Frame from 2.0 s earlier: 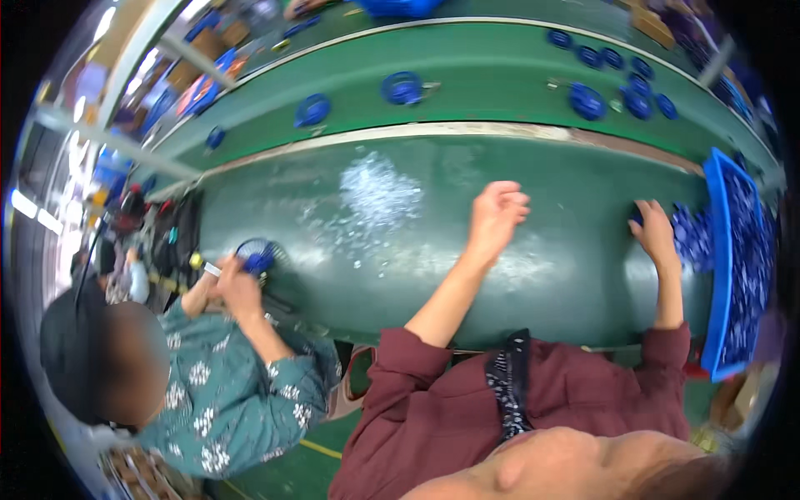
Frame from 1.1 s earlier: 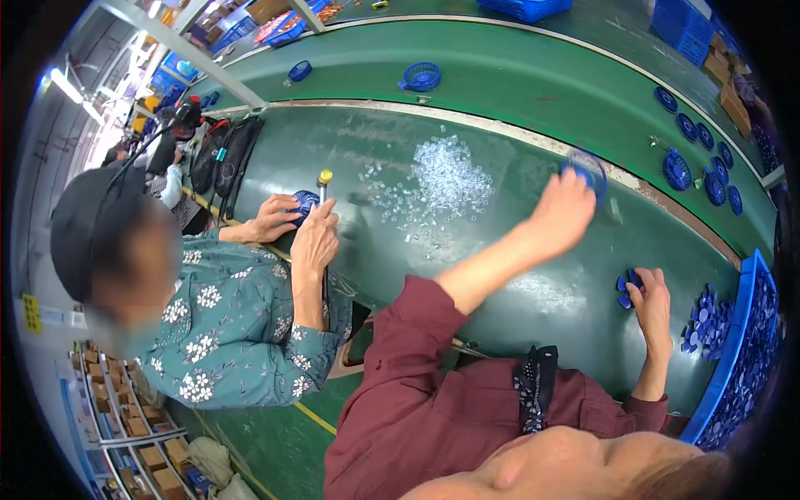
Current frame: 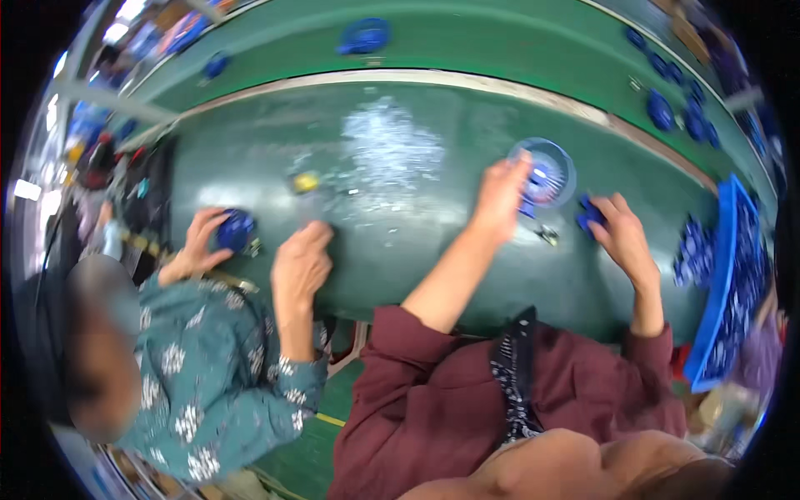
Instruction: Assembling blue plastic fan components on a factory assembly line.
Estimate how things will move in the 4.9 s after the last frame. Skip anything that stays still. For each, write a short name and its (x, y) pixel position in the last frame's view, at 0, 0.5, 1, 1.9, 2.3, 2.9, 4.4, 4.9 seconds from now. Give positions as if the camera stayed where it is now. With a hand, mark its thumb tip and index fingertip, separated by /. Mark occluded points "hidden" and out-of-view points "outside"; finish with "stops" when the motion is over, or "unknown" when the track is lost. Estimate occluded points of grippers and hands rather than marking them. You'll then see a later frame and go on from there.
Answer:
blue round fan grille housing: (542, 174) (568, 180) (568, 190) (668, 110) stops
blue round fan grille housing: (366, 36) (366, 36) (366, 36) (366, 36) (465, 35) (664, 261) (613, 228) (657, 248)
blue plastic fan blade: (591, 215) (566, 187) (569, 189) (668, 109) stops
blue plastic fan blade: hidden hidden hidden (714, 252) (707, 229) (686, 222) (622, 243) (674, 266)
blue plastic fan blade: hidden hidden hidden hidden (667, 223) (670, 209) (668, 202) (668, 202)
left hand: (525, 155)/(532, 167) (549, 159)/(557, 174) (569, 191)/(562, 180) (489, 73)/(468, 45) (454, 50)/(451, 43) (613, 224)/(611, 203) (582, 197)/(583, 190) (588, 180)/(597, 191)
right hand: (600, 225)/(596, 201) (566, 202)/(568, 177) (572, 206)/(571, 184) (688, 245)/(705, 237) (661, 239)/(672, 222) (656, 217)/(663, 197) (612, 239)/(619, 207) (609, 231)/(621, 213)

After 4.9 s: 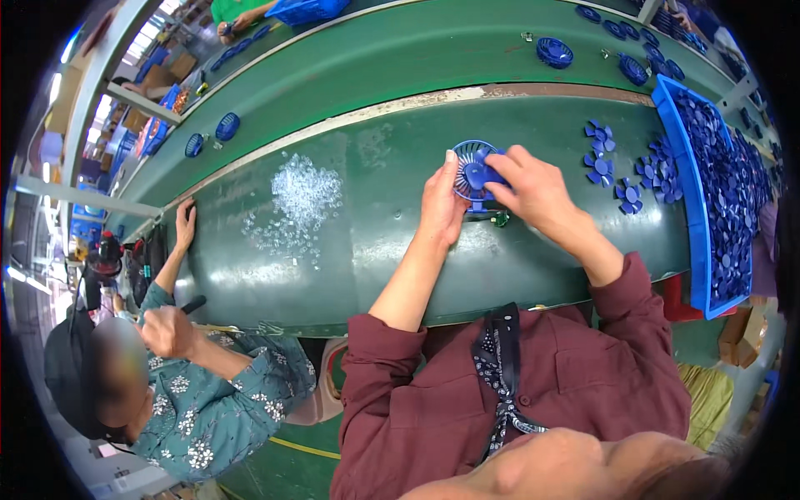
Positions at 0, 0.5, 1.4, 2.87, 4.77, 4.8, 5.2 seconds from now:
blue round fan grille housing: (476, 170) (495, 180) (513, 49) stops
blue plastic fan blade: (482, 172) (499, 175) (513, 49) stops
blue plastic fan blade: (599, 136) (599, 136) (591, 131) (504, 184) (516, 166) (517, 165) (522, 166)
left hand: (451, 153)/(472, 158) (483, 176)/(479, 167) (476, 177)/(478, 174) (489, 175)/(491, 179) (502, 185)/(503, 181) stops
right hand: (494, 187)/(495, 165) (496, 191)/(495, 171) (593, 136)/(592, 121) (502, 190)/(500, 172) (514, 172)/(507, 166) stops

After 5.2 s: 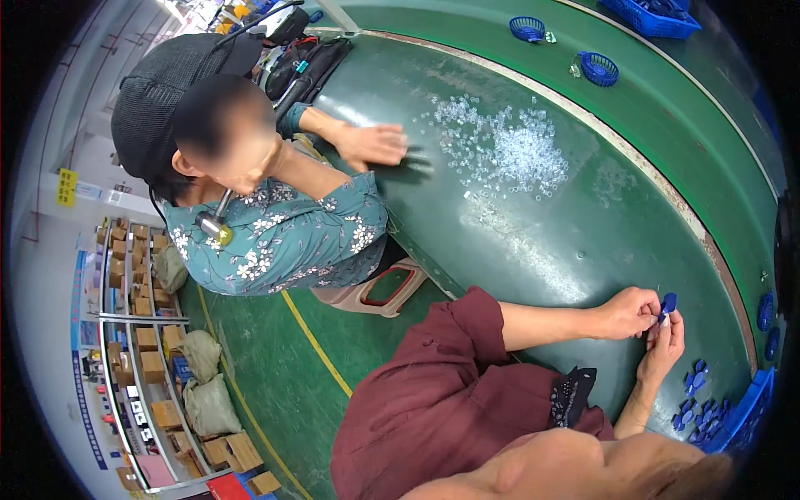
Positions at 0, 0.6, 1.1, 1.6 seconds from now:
left hand: (653, 322)/(654, 320) (649, 314)/(650, 311) (664, 279)/(672, 278) (566, 72)/(562, 57)

